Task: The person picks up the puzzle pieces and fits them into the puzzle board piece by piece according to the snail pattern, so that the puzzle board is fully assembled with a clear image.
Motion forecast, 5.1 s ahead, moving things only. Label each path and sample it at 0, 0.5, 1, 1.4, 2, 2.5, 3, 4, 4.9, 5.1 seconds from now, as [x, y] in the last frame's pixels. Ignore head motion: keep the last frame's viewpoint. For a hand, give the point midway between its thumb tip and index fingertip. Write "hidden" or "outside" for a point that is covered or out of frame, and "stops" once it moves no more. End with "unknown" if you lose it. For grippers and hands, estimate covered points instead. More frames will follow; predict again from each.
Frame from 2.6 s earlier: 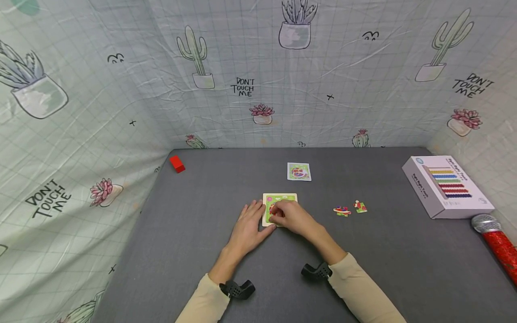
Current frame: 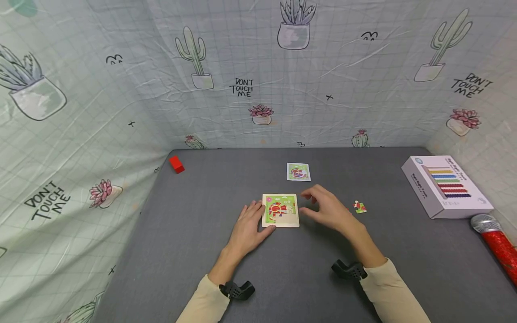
red, purple and green puzzle piece: [342, 211] [342, 211] [342, 211] [341, 211] [342, 211] [333, 206] [317, 202] [286, 210] [279, 215] [279, 215]
right hand: [300, 205] [319, 203] [333, 206] [341, 210] [340, 212] [336, 207] [319, 203] [287, 210] [279, 217] [279, 218]

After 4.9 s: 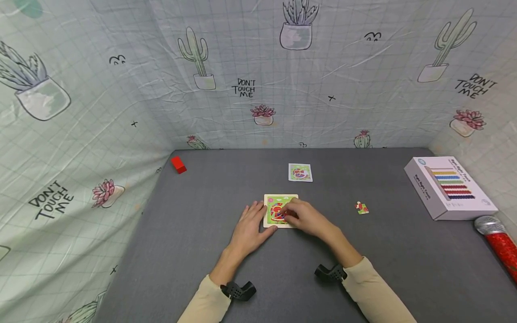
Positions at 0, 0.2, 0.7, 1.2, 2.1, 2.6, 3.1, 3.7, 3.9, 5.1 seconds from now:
right hand: [281, 218] [281, 218] [281, 219] [286, 214] [326, 204] [342, 204] [359, 206] [364, 209] stops

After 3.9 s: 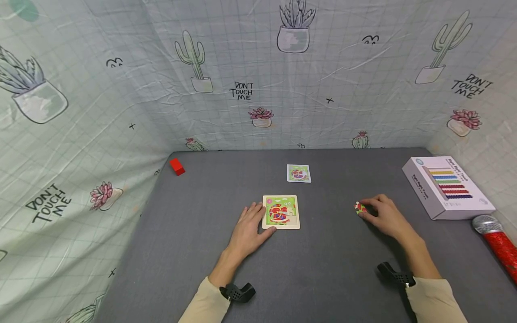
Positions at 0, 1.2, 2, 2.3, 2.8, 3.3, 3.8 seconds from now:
green, red and white puzzle piece: [360, 208] [363, 208] [346, 202] [336, 197] [319, 193] [307, 197] [301, 205]
right hand: [360, 209] [361, 208] [348, 199] [337, 195] [321, 191] [307, 196] [300, 203]

